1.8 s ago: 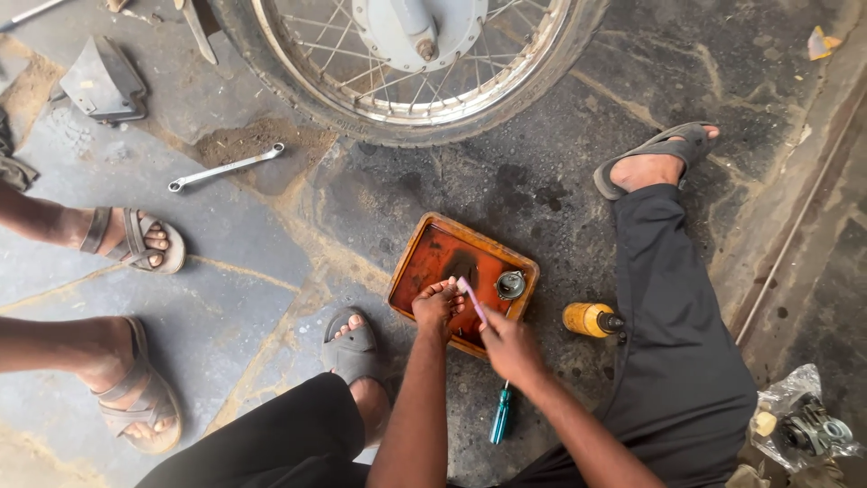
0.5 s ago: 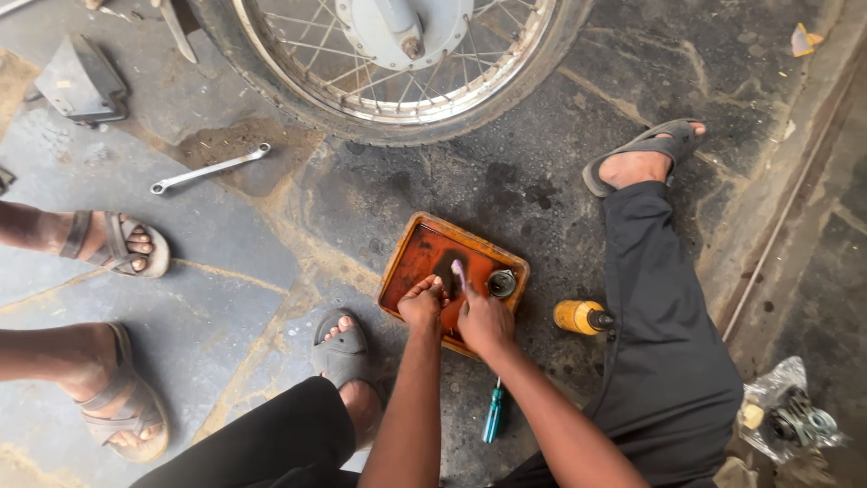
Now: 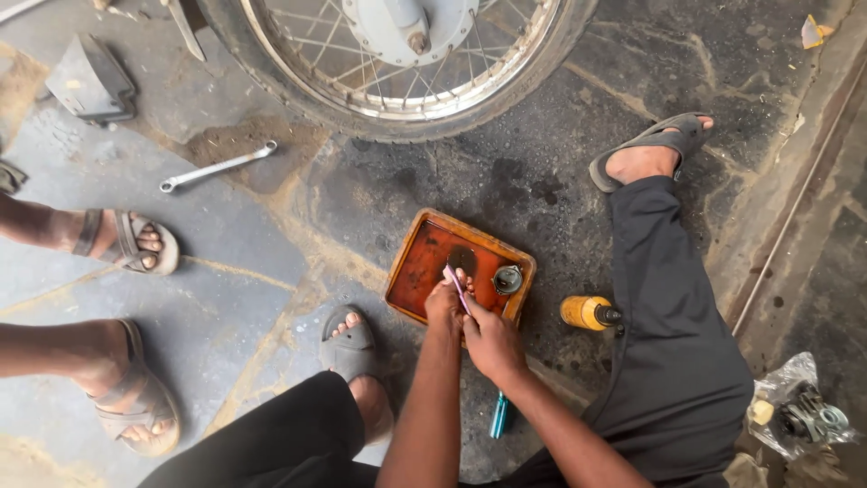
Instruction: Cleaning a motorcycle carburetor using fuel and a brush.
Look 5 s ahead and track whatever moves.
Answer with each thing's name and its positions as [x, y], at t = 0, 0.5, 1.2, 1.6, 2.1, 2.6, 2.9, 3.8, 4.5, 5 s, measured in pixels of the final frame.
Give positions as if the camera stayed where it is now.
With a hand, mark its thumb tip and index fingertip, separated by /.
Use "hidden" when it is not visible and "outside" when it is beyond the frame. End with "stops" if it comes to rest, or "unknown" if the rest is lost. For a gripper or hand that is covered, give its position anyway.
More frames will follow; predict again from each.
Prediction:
pink toothbrush: [461, 293] [467, 296] [468, 296] [464, 295] [465, 299] [468, 289] [453, 300] [459, 291] [472, 250] hidden
left hand: [456, 275]/[460, 275] [455, 276]/[455, 277] [446, 280]/[445, 281] [451, 276]/[451, 280] [455, 279]/[458, 279] [442, 277]/[441, 278] [436, 272]/[441, 276] [437, 272]/[441, 269] [451, 270]/[453, 266] [457, 243]/[458, 257]
right hand: [466, 320]/[467, 295] [468, 330]/[472, 302] [475, 318]/[474, 293] [466, 321]/[468, 299] [466, 324]/[468, 301] [476, 312]/[475, 289] [460, 329]/[460, 301] [469, 324]/[470, 297] [508, 276]/[515, 257] [493, 266]/[489, 251]

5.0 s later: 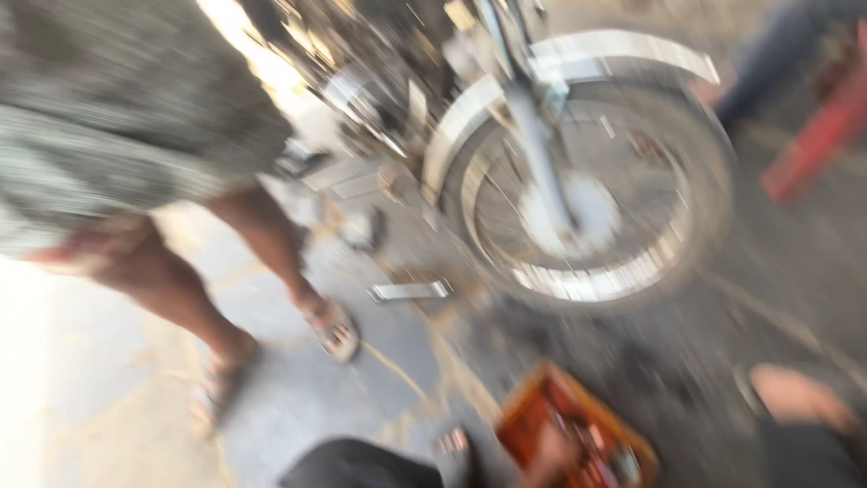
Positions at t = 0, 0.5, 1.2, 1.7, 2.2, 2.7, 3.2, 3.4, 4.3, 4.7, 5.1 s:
yellow squeeze bottle with black nozzle: hidden hidden [686, 457] [667, 421] [674, 429] [686, 437] [687, 446] [686, 454] [708, 462] [733, 473] [696, 444]
small metal carburetor part: hidden hidden [586, 432] [587, 420] [589, 417] [596, 422] [597, 424] [606, 418] [653, 428] [646, 416] [614, 405]
left hand: [579, 402]/[576, 415] [562, 415]/[560, 422] [593, 432]/[588, 437] [584, 417]/[587, 420] [587, 413]/[591, 418] [589, 425]/[594, 424] [596, 420]/[601, 418] [600, 406]/[608, 407] [646, 425]/[652, 418] [626, 404]/[635, 400] [596, 391]/[604, 394]

